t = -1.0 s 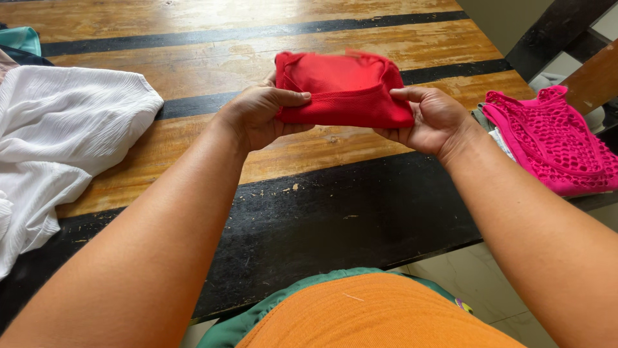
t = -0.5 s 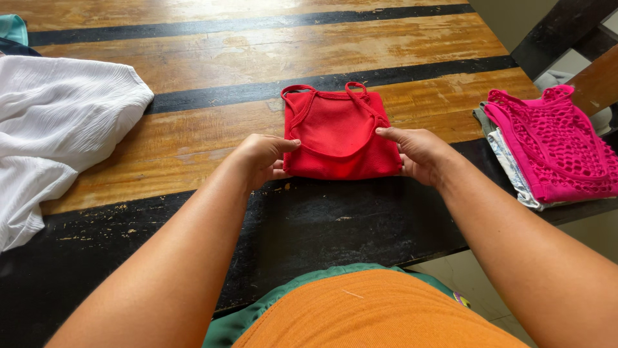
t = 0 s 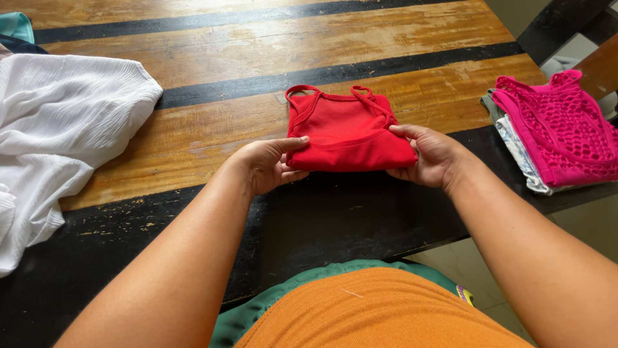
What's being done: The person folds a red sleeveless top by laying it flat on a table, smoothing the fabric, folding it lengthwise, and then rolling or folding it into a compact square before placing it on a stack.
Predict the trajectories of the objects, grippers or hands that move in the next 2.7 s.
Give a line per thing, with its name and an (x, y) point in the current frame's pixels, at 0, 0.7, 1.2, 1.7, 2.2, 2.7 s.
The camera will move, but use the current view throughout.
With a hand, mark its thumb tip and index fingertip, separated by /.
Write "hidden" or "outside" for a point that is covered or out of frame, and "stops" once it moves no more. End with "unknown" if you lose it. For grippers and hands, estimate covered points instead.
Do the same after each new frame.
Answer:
red sleeveless top: (346, 132) (345, 147) (408, 148) (554, 123) (563, 130) (573, 128)
left hand: (304, 138)/(307, 143) (301, 149)/(316, 146) (366, 152)/(378, 141) (514, 134)/(510, 103) (536, 148)/(501, 114) (542, 152)/(503, 112)
right hand: (394, 126)/(380, 132) (396, 149)/(377, 149) (457, 138)/(434, 126) (614, 108)/(579, 90) outside/(604, 109) outside

